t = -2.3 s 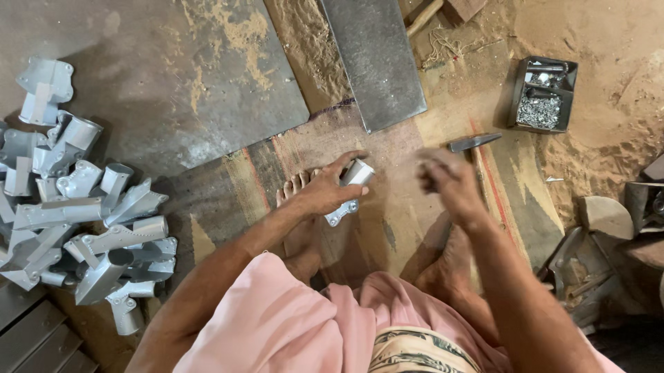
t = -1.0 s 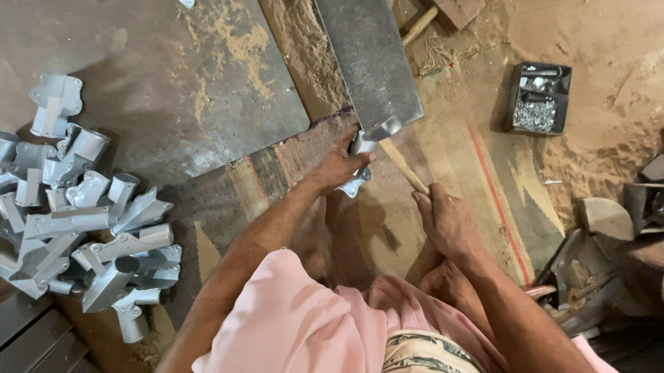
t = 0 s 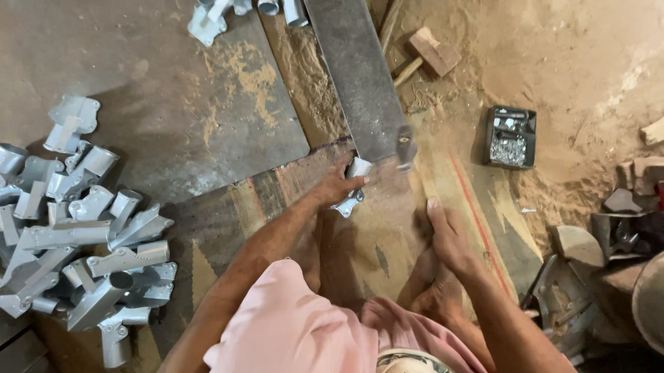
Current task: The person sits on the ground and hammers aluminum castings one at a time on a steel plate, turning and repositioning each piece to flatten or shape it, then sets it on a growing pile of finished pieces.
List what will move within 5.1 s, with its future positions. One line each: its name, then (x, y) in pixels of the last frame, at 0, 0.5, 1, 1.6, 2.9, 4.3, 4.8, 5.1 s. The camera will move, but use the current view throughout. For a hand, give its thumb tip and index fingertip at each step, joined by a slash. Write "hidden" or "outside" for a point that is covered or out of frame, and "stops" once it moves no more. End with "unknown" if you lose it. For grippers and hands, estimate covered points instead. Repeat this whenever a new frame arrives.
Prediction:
wooden-handled metal hammer: (418, 190) (417, 165) (473, 196) (427, 226) (427, 226) (427, 226) (427, 226) (421, 228)
silver metal tube bracket: (353, 188) (350, 191) (345, 192) (137, 223) hidden hidden hidden hidden
silver metal tube bracket: hidden hidden hidden hidden (211, 194) (338, 217) (337, 214) (343, 206)
left hand: (375, 177)/(357, 146) (373, 182)/(358, 151) (366, 184)/(352, 155) (141, 232)/(108, 196) (196, 192)/(179, 187) (356, 211)/(357, 179) (350, 214)/(351, 177) (351, 203)/(347, 167)
right hand: (435, 203)/(428, 218) (421, 192)/(430, 186) (443, 201)/(438, 201) (444, 222)/(439, 218) (362, 178)/(359, 174) (362, 206)/(361, 216) (376, 210)/(376, 196) (430, 250)/(441, 240)

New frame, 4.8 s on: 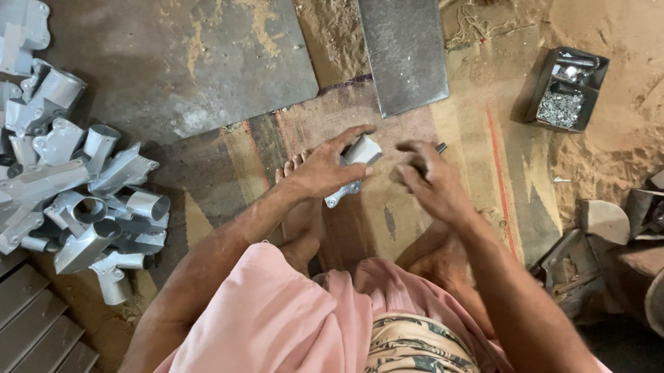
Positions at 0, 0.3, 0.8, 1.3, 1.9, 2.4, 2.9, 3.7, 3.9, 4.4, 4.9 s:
wooden-handled metal hammer: (462, 207) (444, 188) (439, 182) (439, 160) (444, 162) (445, 143) (490, 99) (466, 147) (431, 187) (450, 204) (450, 204)
silver metal tube bracket: (353, 170) (359, 159) (364, 147) (366, 143) (366, 140) (366, 138) (366, 136) (334, 145) (221, 126) (106, 180) (106, 180)
left hand: (367, 172)/(373, 127) (368, 156)/(368, 112) (381, 140)/(365, 103) (382, 137)/(369, 104) (384, 136)/(372, 99) (390, 130)/(375, 90) (391, 129)/(383, 91) (349, 137)/(332, 97) (236, 135)/(200, 97) (163, 112)/(132, 86) outside
right hand: (398, 169)/(399, 151) (448, 210)/(462, 200) (451, 196)/(463, 205) (437, 178)/(452, 178) (438, 177)/(454, 171) (459, 162)/(458, 165) (480, 138)/(489, 129) (464, 172)/(471, 180) (450, 201)/(453, 197) (389, 185)/(377, 184) (403, 166)/(393, 167)

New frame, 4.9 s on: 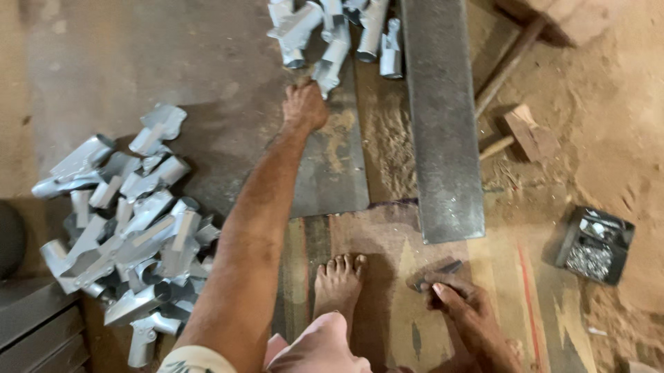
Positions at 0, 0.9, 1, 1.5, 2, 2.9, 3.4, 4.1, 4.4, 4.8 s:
wooden-handled metal hammer: (444, 274) (444, 274) (444, 274) (444, 274) (444, 274) (460, 302) (464, 300) (459, 275) (456, 274) (470, 266)
silver metal tube bracket: (332, 62) (309, 220) (311, 219) (321, 240) (389, 297) (404, 265) (406, 258) (405, 257) (405, 255) (408, 252)
left hand: (324, 102)/(320, 86) (311, 231)/(301, 198) (314, 230)/(302, 199) (330, 230)/(319, 207) (406, 306)/(413, 263) (419, 262)/(413, 221) (423, 259)/(410, 220) (424, 255)/(417, 219) (425, 255)/(416, 222) (428, 251)/(419, 214)
right hand: (438, 289)/(428, 286) (433, 256)/(433, 249) (428, 248)/(429, 242) (427, 255)/(430, 243) (410, 290)/(407, 300) (473, 332)/(492, 336) (481, 330)/(489, 340) (472, 314)/(486, 318) (468, 309)/(485, 316) (477, 306)/(494, 308)

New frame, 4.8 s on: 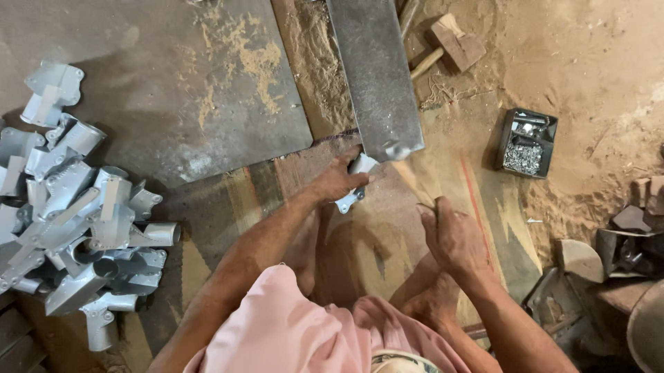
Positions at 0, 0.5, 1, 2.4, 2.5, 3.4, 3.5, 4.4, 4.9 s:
wooden-handled metal hammer: (414, 183) (415, 203) (420, 166) (421, 225) stops
silver metal tube bracket: (356, 182) (353, 184) (353, 183) (127, 204) stops
silver metal tube bracket: hidden hidden hidden hidden hidden (93, 55) (98, 62) (314, 189) (340, 212)
left hand: (374, 177)/(362, 145) (377, 176)/(363, 142) (375, 176)/(368, 143) (157, 160)/(126, 129) (182, 116)/(158, 81) (71, 59)/(39, 42) (54, 76)/(37, 58) (324, 176)/(312, 153) (355, 213)/(358, 175)
right hand: (422, 215)/(438, 214) (424, 221)/(423, 241) (430, 193)/(444, 193) (409, 211)/(400, 204) (395, 209)/(388, 205) (379, 190)/(377, 186) (377, 184)/(375, 181) (379, 179)/(379, 174) (363, 204)/(361, 204)

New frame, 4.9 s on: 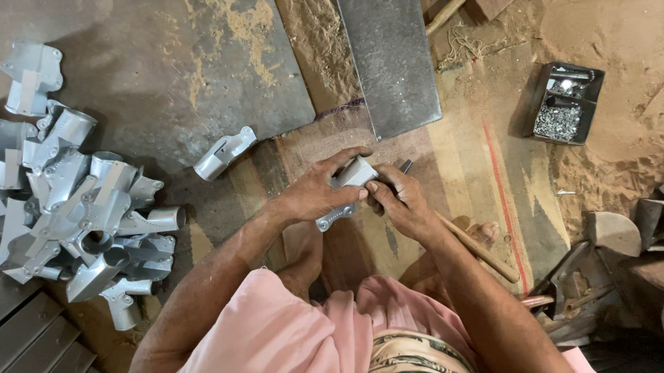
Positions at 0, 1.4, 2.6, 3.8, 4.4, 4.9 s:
wooden-handled metal hammer: (448, 225) (435, 179) (441, 152) (455, 162) (422, 193) (422, 193)
silver metal tube bracket: (347, 193) (365, 164) (365, 159) (349, 141) hidden hidden
silver metal tube bracket: (225, 153) (225, 153) (225, 153) (225, 153) (171, 201) hidden
left hand: (362, 194)/(366, 151) (380, 159)/(369, 123) (385, 152)/(369, 117) (348, 153)/(344, 121) (183, 187)/(170, 153) outside
right hand: (372, 183)/(370, 182) (440, 203)/(453, 201) (453, 189)/(453, 199) (458, 188)/(468, 192) (396, 66)/(411, 66) (360, 30)/(379, 40)

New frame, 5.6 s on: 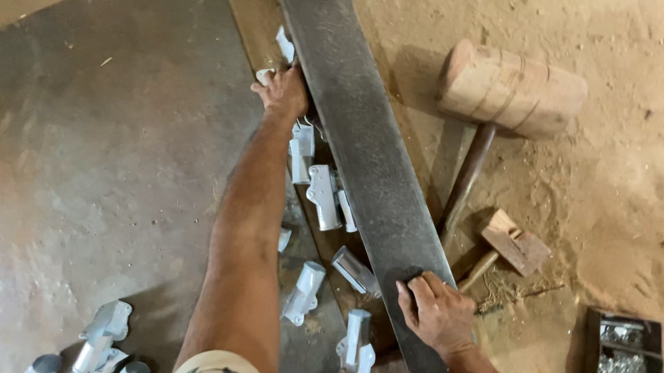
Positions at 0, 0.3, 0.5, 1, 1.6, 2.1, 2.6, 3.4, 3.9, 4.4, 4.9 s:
silver metal tube bracket: (270, 79) (286, 112) (289, 177) outside outside outside outside outside outside outside outside
silver metal tube bracket: (356, 271) (378, 294) stops
silver metal tube bracket: hidden (235, 277) (224, 298) stops
silver metal tube bracket: (324, 197) (332, 227) (350, 278) (359, 309) (359, 309) (359, 309) (359, 309) (359, 309) hidden hidden hidden
silver metal tube bracket: (302, 152) (300, 183) (302, 225) (307, 266) (307, 266) (307, 266) (307, 266) hidden hidden hidden hidden
left hand: (299, 88)/(298, 56) (306, 147)/(298, 136) (303, 206)/(288, 184) outside outside outside outside outside outside/(403, 345) outside/(409, 344) outside/(411, 346)
right hand: (400, 283)/(418, 291) (396, 278)/(414, 287) (392, 269)/(407, 274) outside/(528, 356) outside outside outside outside outside outside outside

